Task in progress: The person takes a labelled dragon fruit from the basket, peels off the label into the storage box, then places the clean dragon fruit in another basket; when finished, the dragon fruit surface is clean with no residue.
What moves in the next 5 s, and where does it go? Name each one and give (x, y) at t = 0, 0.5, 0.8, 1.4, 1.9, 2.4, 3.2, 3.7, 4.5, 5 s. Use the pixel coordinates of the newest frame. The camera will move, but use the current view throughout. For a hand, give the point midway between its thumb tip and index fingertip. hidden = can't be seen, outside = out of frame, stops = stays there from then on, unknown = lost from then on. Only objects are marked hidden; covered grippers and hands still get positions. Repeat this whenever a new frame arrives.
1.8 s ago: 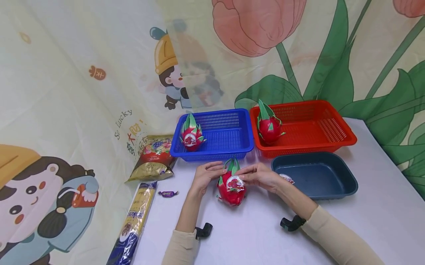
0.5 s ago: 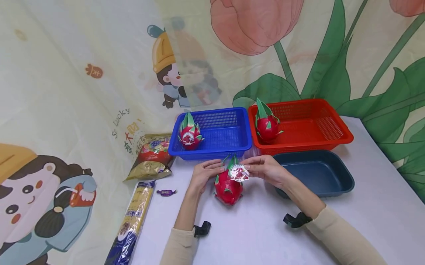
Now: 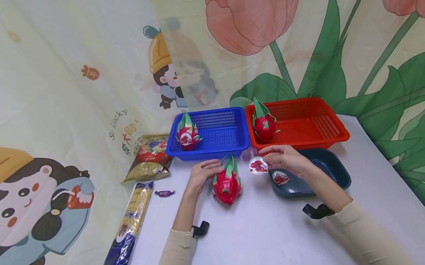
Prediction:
round red and white label: (258, 166) (277, 161) (284, 164) (291, 169) stops
right hand: (262, 155) (282, 150) (290, 154) (296, 158) (300, 161) (301, 160) (277, 153) (250, 154) (231, 164) (232, 166)

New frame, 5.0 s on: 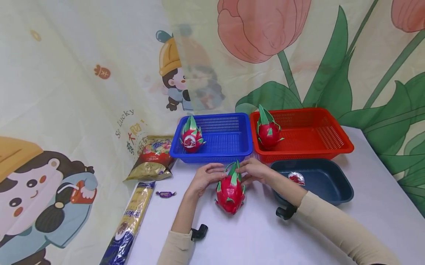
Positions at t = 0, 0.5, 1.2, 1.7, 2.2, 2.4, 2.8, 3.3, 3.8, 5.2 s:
red dragon fruit: (230, 194) (237, 195) (260, 180) (280, 159) (292, 140) (294, 136) (299, 130) (298, 129) (291, 130) (289, 132)
left hand: (223, 170) (222, 168) (231, 164) (243, 162) (255, 159) (257, 158) (258, 155) (258, 153) (258, 151) (238, 159)
right hand: (235, 170) (240, 169) (267, 151) (289, 132) (304, 116) (304, 113) (308, 109) (309, 109) (304, 109) (281, 104)

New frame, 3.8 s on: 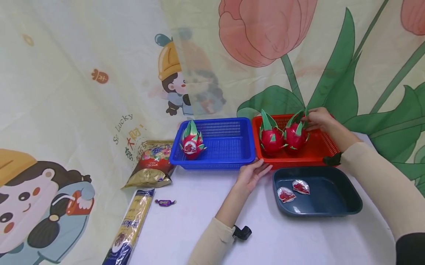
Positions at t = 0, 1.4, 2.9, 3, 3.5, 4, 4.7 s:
left hand: (261, 158) (240, 166) (190, 161) stops
right hand: (308, 113) (284, 109) (204, 126) (201, 128) (199, 131) (196, 134) (196, 136)

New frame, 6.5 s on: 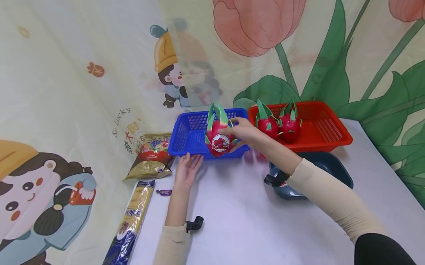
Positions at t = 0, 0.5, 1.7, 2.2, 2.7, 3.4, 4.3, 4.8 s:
red dragon fruit: (219, 137) (235, 152) (245, 184) (245, 188) (243, 193) (241, 186) stops
round red and white label: (220, 143) (236, 158) (246, 191) (247, 195) (245, 197) (242, 187) stops
left hand: (187, 153) (186, 155) (186, 155) (187, 155) (187, 155) (220, 164) (229, 168) (229, 168)
right hand: (223, 126) (240, 139) (247, 172) (248, 177) (245, 180) (244, 172) (247, 175) (245, 178)

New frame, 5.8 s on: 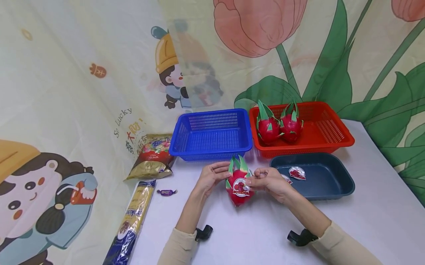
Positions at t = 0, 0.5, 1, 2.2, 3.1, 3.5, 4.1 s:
round red and white label: (241, 188) (244, 183) (259, 173) (288, 163) (302, 175) (306, 182) (308, 187)
right hand: (251, 179) (250, 174) (268, 166) (294, 153) (304, 164) (308, 173) (312, 177)

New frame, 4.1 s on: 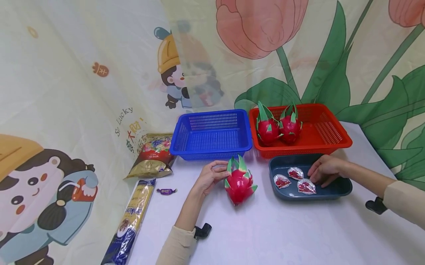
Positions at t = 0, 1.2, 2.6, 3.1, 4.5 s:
red dragon fruit: (239, 185) (238, 187) (239, 187) (240, 187) (267, 170)
left hand: (228, 169) (228, 169) (228, 169) (229, 169) (234, 162)
right hand: (310, 178) (285, 158) (239, 171) (239, 172) (271, 150)

